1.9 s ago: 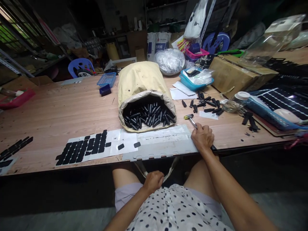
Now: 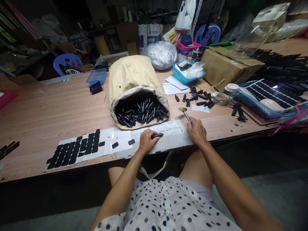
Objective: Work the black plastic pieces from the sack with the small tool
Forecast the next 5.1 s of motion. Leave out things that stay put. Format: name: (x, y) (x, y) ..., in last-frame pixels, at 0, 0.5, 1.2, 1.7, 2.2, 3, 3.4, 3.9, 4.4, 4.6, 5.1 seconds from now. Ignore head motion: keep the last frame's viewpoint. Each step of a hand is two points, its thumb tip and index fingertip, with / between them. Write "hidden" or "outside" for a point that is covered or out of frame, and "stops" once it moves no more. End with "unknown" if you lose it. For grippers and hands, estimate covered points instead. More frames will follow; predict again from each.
small yellow-tipped mallet: (188, 118) (171, 137) (175, 132) (184, 119) (183, 118) (183, 119) (183, 119) (183, 118) (183, 119) (183, 119) (173, 133)
black plastic piece: hidden hidden hidden hidden hidden hidden hidden hidden (150, 127) (156, 133) (156, 133)
left hand: (157, 137)/(158, 135) (158, 137)/(158, 135) (158, 137)/(158, 135) (158, 136)/(158, 135) (147, 161)/(148, 155) (140, 123)/(138, 124) (141, 125)/(142, 126) (138, 115)/(137, 119) (152, 128)/(151, 126) (157, 135)/(157, 132) (157, 135)/(157, 134)
right hand: (188, 123)/(187, 118) (174, 144)/(168, 134) (178, 137)/(172, 130) (185, 122)/(184, 117) (184, 122)/(184, 118) (183, 123)/(183, 118) (183, 123)/(183, 118) (183, 122)/(183, 118) (183, 123)/(183, 118) (184, 121)/(183, 118) (176, 137)/(171, 130)

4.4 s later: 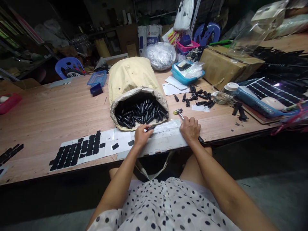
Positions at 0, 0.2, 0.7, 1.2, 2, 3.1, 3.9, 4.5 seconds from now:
small yellow-tipped mallet: (183, 119) (183, 119) (173, 133) (169, 138) (186, 117) (185, 118) stops
black plastic piece: (150, 128) (156, 134) (156, 134) (157, 134) (157, 134) hidden hidden hidden
left hand: (152, 129)/(151, 127) (157, 135)/(157, 133) (157, 136)/(157, 134) (158, 136)/(158, 134) (159, 136)/(158, 135) (151, 170)/(151, 166) (142, 113)/(141, 110) (153, 138)/(154, 134)
right hand: (183, 123)/(183, 118) (184, 122)/(183, 118) (176, 137)/(171, 130) (171, 142)/(165, 134) (188, 120)/(187, 119) (186, 121)/(186, 119) (185, 123)/(185, 120) (184, 123)/(185, 120)

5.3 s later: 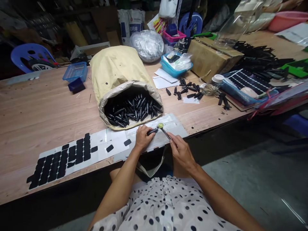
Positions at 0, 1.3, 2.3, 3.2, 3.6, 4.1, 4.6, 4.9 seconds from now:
small yellow-tipped mallet: (167, 135) (177, 113) (174, 112) (175, 112) (173, 122) (165, 134) (169, 126) (178, 112)
black plastic piece: (153, 131) (162, 145) hidden hidden hidden hidden hidden hidden
left hand: (153, 132)/(154, 130) (160, 148)/(162, 144) (157, 110)/(157, 113) (150, 134)/(151, 131) (152, 134)/(152, 132) stops
right hand: (170, 140)/(164, 132) (179, 116)/(177, 112) (176, 117)/(175, 112) (176, 116)/(175, 111) (176, 127)/(170, 120) (170, 140)/(162, 134) (173, 130)/(167, 125) (179, 116)/(177, 112)

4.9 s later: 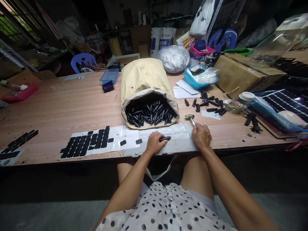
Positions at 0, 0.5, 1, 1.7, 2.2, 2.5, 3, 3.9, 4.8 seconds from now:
small yellow-tipped mallet: (194, 124) (190, 123) (190, 123) (190, 124) (188, 123) (188, 123) (192, 128) (176, 141) (192, 122)
black plastic piece: (165, 139) (170, 158) hidden hidden hidden hidden hidden hidden hidden
black plastic piece: hidden hidden hidden hidden hidden (163, 136) (163, 136) (165, 136) (170, 171)
left hand: (165, 140)/(165, 138) (171, 160)/(171, 158) (145, 164)/(147, 157) (152, 123)/(158, 122) (154, 121)/(155, 121) (164, 137)/(163, 135) (163, 138)/(164, 136) (166, 138)/(166, 136) (168, 169)/(170, 168)
right hand: (195, 128)/(193, 124) (190, 127)/(190, 124) (190, 127)/(190, 124) (190, 128)/(190, 123) (189, 127)/(189, 124) (189, 127)/(189, 123) (191, 132)/(188, 125) (179, 145)/(173, 137) (192, 127)/(193, 122)

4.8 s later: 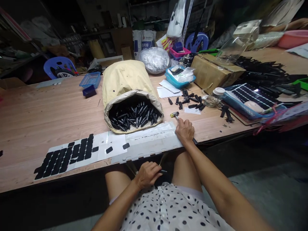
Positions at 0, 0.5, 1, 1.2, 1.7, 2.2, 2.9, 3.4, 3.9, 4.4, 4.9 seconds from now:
small yellow-tipped mallet: (178, 120) (177, 120) (176, 121) (176, 121) (176, 121) (179, 121) (166, 140) (170, 131) (175, 120) stops
left hand: (160, 170)/(162, 168) (151, 163)/(155, 162) (153, 120)/(156, 122) (154, 120)/(156, 122) (156, 119)/(157, 119) (155, 138)/(155, 135) (155, 138)/(156, 136) (155, 138)/(156, 136) (156, 137)/(156, 136) (144, 167)/(145, 163) (140, 130)/(139, 131)
right hand: (179, 125)/(178, 120) (178, 125)/(178, 120) (177, 125)/(177, 120) (176, 125)/(177, 120) (177, 124)/(177, 120) (181, 124)/(179, 119) (168, 144)/(162, 137) (172, 135)/(167, 128) (176, 125)/(175, 120) stops

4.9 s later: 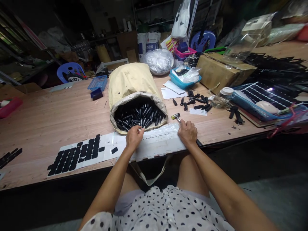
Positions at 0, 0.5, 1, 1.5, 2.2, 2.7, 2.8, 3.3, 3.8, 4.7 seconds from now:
small yellow-tipped mallet: (180, 121) (179, 121) (179, 121) (181, 121) (171, 141) (175, 134) (182, 126) (183, 122) stops
black plastic piece: hidden (143, 125) (158, 137) (159, 137) (159, 136) (160, 137) (159, 136) (173, 166) hidden hidden
left hand: (144, 130)/(144, 132) (146, 127)/(145, 126) (158, 139)/(158, 138) (158, 138)/(159, 136) (159, 138)/(160, 136) (159, 139)/(160, 136) (159, 139)/(160, 137) (168, 165)/(170, 162) (153, 172)/(155, 169) (159, 139)/(159, 137)
right hand: (181, 126)/(180, 121) (180, 126)/(180, 121) (180, 126)/(180, 120) (182, 124)/(181, 120) (174, 145)/(167, 138) (178, 138)/(173, 131) (183, 131)/(179, 125) (184, 126)/(184, 122) stops

